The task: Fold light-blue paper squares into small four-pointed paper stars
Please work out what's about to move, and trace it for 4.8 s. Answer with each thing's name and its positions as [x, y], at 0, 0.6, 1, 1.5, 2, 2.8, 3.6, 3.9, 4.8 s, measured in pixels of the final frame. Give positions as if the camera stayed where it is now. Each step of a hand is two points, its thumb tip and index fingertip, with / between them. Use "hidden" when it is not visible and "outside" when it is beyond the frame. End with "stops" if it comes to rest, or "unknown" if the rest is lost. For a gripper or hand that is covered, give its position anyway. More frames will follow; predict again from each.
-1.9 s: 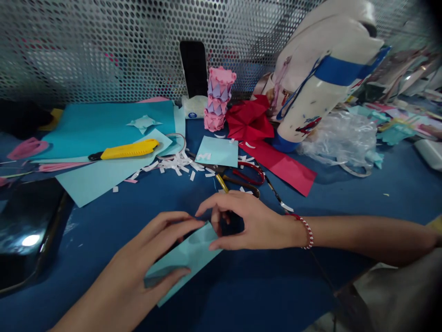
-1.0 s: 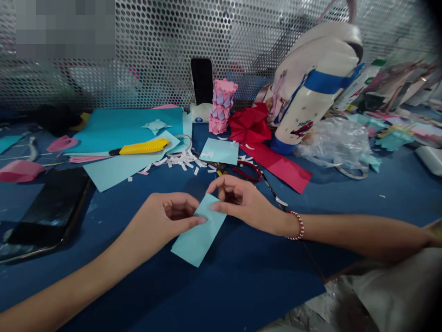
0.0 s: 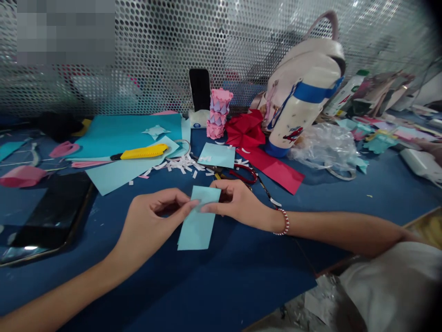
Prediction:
light-blue paper square: [199, 218] [197, 212] [196, 212] [193, 210] [187, 204] [172, 189] [168, 186] [170, 185] [193, 205]
left hand: [197, 201]/[190, 216] [194, 193]/[188, 208] [194, 194]/[187, 209] [189, 193]/[184, 207] [180, 188]/[174, 200] [165, 174]/[164, 169] unknown
right hand: [194, 214]/[210, 204] [198, 189]/[212, 198] [201, 186]/[223, 203] [194, 195]/[215, 216] [187, 203]/[205, 220] [166, 201]/[189, 212] [177, 201]/[190, 211] [171, 205]/[193, 214] [194, 175]/[207, 204]

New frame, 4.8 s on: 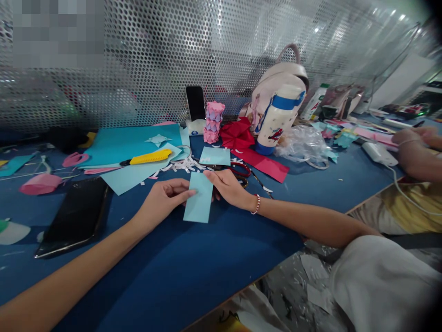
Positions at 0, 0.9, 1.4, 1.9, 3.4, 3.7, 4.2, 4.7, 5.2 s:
light-blue paper square: [200, 196] [191, 193] [185, 195] [196, 217] [195, 207] [195, 207] [195, 207] [195, 207] [199, 208]
left hand: [195, 188]/[195, 184] [188, 184]/[186, 179] [169, 190]/[166, 187] [173, 216]/[180, 203] [200, 267]/[207, 225] [200, 262]/[207, 225] [198, 260]/[206, 222] unknown
right hand: [202, 168]/[212, 194] [201, 183]/[200, 179] [206, 189]/[200, 194] [213, 216]/[208, 215] [204, 198]/[198, 194] [205, 197]/[199, 195] [206, 201]/[195, 200] [210, 202]/[194, 201] [213, 179]/[196, 182]

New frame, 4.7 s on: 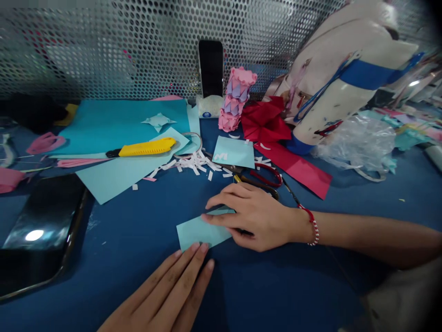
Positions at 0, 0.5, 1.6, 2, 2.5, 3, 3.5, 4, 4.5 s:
light-blue paper square: [206, 231] [210, 224] [220, 233] [218, 267] [217, 256] [209, 240] [207, 233] [210, 248] [205, 238]
right hand: [227, 225]/[204, 220] [237, 197]/[211, 201] [230, 279]/[218, 249] [238, 269]/[228, 259] [237, 252]/[235, 244] [231, 266]/[231, 243] [227, 235]/[233, 229] [234, 284]/[229, 268] [232, 253]/[223, 246]

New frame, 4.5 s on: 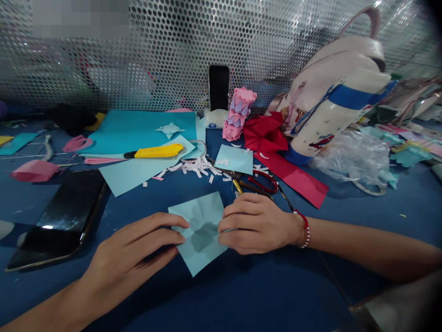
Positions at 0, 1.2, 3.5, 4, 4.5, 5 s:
light-blue paper square: [202, 231] [207, 230] [203, 223] stops
left hand: [171, 239]/[182, 243] [170, 250]/[207, 241] unknown
right hand: [225, 246]/[217, 240] [222, 249]/[226, 240] [218, 215]/[227, 224] [218, 214]/[226, 223] [218, 215]/[224, 222] [218, 217]/[220, 217]

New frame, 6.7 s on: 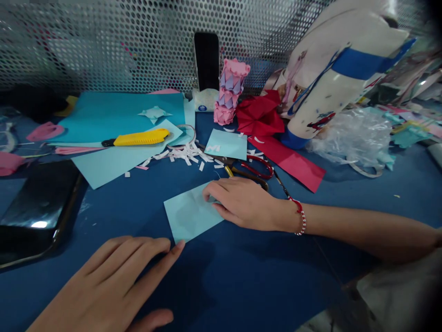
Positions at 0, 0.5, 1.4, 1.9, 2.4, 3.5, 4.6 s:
light-blue paper square: [194, 212] [194, 212] [186, 247] [193, 256] [200, 225] [195, 216] [193, 215]
left hand: [168, 305]/[185, 249] [175, 254]/[191, 218] [173, 232]/[178, 221] [188, 273]/[199, 228] [168, 238]/[189, 234] [173, 222]/[172, 238] unknown
right hand: [212, 203]/[207, 202] [208, 218]/[218, 215] [216, 226]/[196, 238] [206, 239]/[210, 233] [213, 234]/[220, 229] [204, 203]/[215, 207] [206, 205]/[211, 207]

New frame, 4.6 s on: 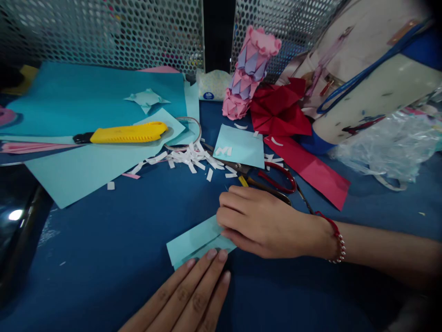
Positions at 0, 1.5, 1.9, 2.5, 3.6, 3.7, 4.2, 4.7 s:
light-blue paper square: [202, 243] [199, 245] [200, 245] [206, 261] [208, 269] [210, 275] [208, 267] [212, 254]
right hand: [219, 229]/[223, 229] [226, 245]/[203, 237] [226, 248]/[208, 235] [232, 267]/[232, 269] [226, 232]/[210, 234] [227, 241]/[213, 241] [231, 241]/[224, 235] [239, 253]/[201, 234]

